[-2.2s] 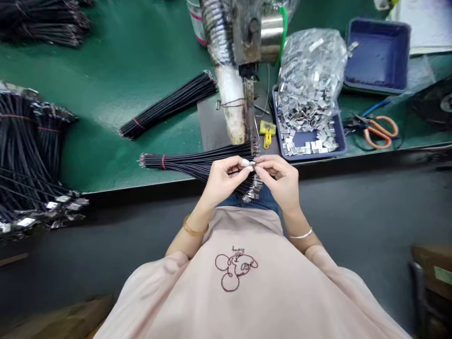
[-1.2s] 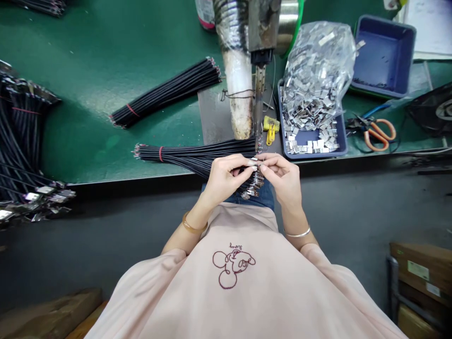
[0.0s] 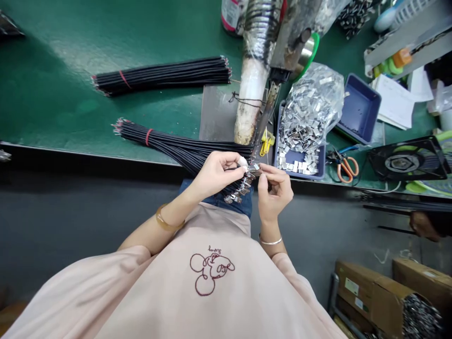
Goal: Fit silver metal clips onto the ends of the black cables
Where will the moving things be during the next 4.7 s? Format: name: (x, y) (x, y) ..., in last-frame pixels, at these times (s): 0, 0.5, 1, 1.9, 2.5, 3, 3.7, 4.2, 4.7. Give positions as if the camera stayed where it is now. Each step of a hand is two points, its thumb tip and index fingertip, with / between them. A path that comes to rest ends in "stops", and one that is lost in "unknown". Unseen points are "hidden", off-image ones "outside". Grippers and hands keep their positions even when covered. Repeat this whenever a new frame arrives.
silver metal clip: (256, 167) (250, 165) (252, 159) (251, 161) (251, 175) (251, 169) (250, 162) stops
left hand: (248, 170)/(244, 175) (248, 168)/(243, 175) (249, 164)/(245, 169) (246, 165)/(246, 171) (243, 180)/(245, 182) (244, 178)/(245, 180) (247, 165)/(244, 169) stops
right hand: (262, 176)/(261, 177) (252, 178)/(251, 178) (255, 169)/(252, 171) (252, 170)/(251, 172) (256, 169)/(258, 172) (248, 176)/(248, 181) (255, 169)/(253, 170) (254, 170)/(254, 176) (254, 172)/(254, 177)

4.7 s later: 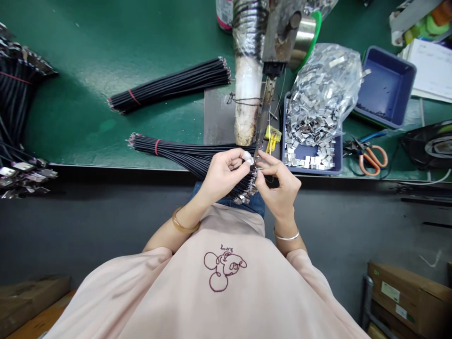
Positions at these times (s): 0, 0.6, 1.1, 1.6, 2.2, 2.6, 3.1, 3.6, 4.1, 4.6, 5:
silver metal clip: (255, 160) (255, 160) (257, 163) (259, 166) (257, 168) (246, 189) hidden hidden hidden hidden hidden
silver metal clip: hidden hidden hidden hidden hidden hidden hidden (300, 152) (273, 165) (256, 165) (255, 166)
left hand: (253, 164)/(249, 167) (252, 164)/(248, 167) (251, 168)/(249, 173) (241, 161)/(243, 163) (240, 152)/(240, 155) (240, 148)/(239, 154) (241, 169)/(243, 169) (246, 172)/(245, 179) (251, 168)/(251, 170) (252, 172)/(249, 175) (251, 172)/(249, 177)
right hand: (259, 172)/(259, 177) (259, 171)/(260, 175) (260, 174)/(262, 177) (265, 171)/(264, 176) (263, 172)/(262, 177) (251, 188)/(250, 192) (309, 150)/(311, 152) (301, 152)/(302, 156) (276, 169)/(276, 174) (257, 170)/(256, 170) (257, 172)/(255, 175)

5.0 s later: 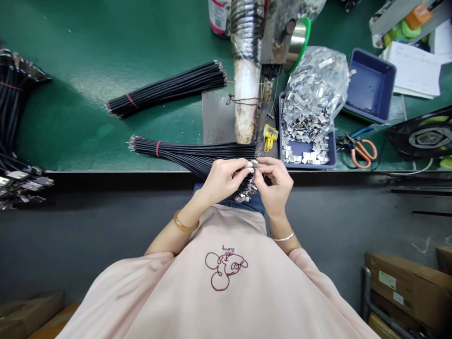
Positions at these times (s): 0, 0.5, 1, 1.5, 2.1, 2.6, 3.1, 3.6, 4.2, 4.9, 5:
silver metal clip: (255, 164) (266, 163) (259, 165) (256, 167) (256, 167) (263, 160) (256, 158) (255, 159) (256, 158) (257, 162) (257, 162)
left hand: (252, 169)/(250, 175) (252, 167)/(253, 168) (251, 170)/(250, 171) (252, 166)/(251, 168) (252, 167)/(252, 169) (253, 167)/(253, 170) (252, 162)/(250, 169) (252, 162)/(252, 166) (252, 161)/(253, 163) (252, 166)/(253, 168) (252, 165)/(253, 168)
right hand: (258, 170)/(255, 172) (270, 170)/(268, 172) (265, 170)/(265, 170) (261, 175)/(259, 175) (261, 173)/(261, 173) (269, 171)/(270, 169) (260, 170)/(258, 174) (259, 168)/(258, 174) (260, 165)/(258, 166) (260, 170)/(260, 171) (261, 170)/(260, 170)

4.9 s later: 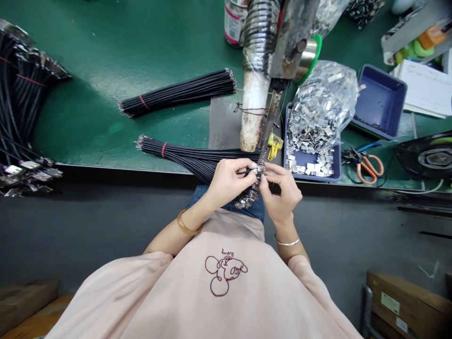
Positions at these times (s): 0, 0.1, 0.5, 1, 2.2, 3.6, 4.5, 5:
silver metal clip: (260, 169) (260, 170) (259, 180) (252, 174) (259, 165) hidden hidden hidden
left hand: (255, 173)/(256, 175) (254, 173)/(255, 176) (253, 180)/(253, 184) (252, 177)/(242, 190) (255, 168)/(253, 171) (242, 161)/(242, 163) (254, 183)/(255, 184) (255, 182)/(254, 184)
right hand: (262, 178)/(262, 179) (263, 178)/(262, 178) (264, 173)/(266, 177) (256, 179)/(256, 179) (264, 173)/(263, 178) (302, 153)/(303, 155) (303, 163)/(303, 165) (300, 161)/(300, 162)

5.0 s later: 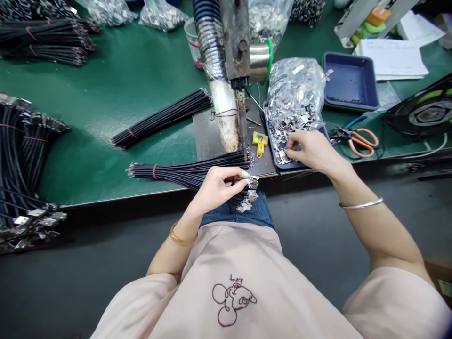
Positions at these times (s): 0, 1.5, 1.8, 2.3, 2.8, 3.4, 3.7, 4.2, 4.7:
silver metal clip: (285, 151) (253, 168) (251, 169) (247, 171) (247, 166) (248, 165) (247, 161) (247, 162) (249, 165)
left hand: (248, 181)/(249, 184) (245, 173)/(242, 180) (245, 175)/(245, 175) (244, 176)/(241, 181) (243, 169)/(240, 178) (243, 170)/(242, 176) (242, 166)/(242, 173) (243, 167)/(243, 174) (243, 170)/(244, 177)
right hand: (290, 152)/(290, 153) (263, 169)/(263, 171) (259, 171)/(262, 174) (256, 178)/(255, 177) (251, 176)/(250, 177) (254, 175)/(253, 175) (253, 168)/(250, 168) (251, 168)/(251, 169) (253, 171)/(253, 172)

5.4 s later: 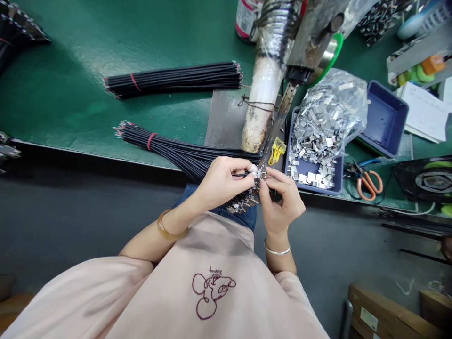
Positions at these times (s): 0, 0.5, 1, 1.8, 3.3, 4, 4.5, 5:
silver metal clip: (260, 173) (262, 187) (261, 179) (263, 179) (262, 190) hidden hidden hidden
silver metal clip: hidden hidden hidden hidden hidden hidden (299, 163) (290, 190)
left hand: (255, 176)/(254, 184) (255, 185)/(253, 193) (253, 184)/(252, 188) (255, 183)/(252, 189) (251, 191)/(251, 198) (242, 163)/(244, 166) (251, 182)/(253, 184) (252, 178)/(254, 181)
right hand: (261, 182)/(262, 184) (268, 181)/(273, 185) (297, 189)/(297, 190) (283, 183)/(281, 185) unknown

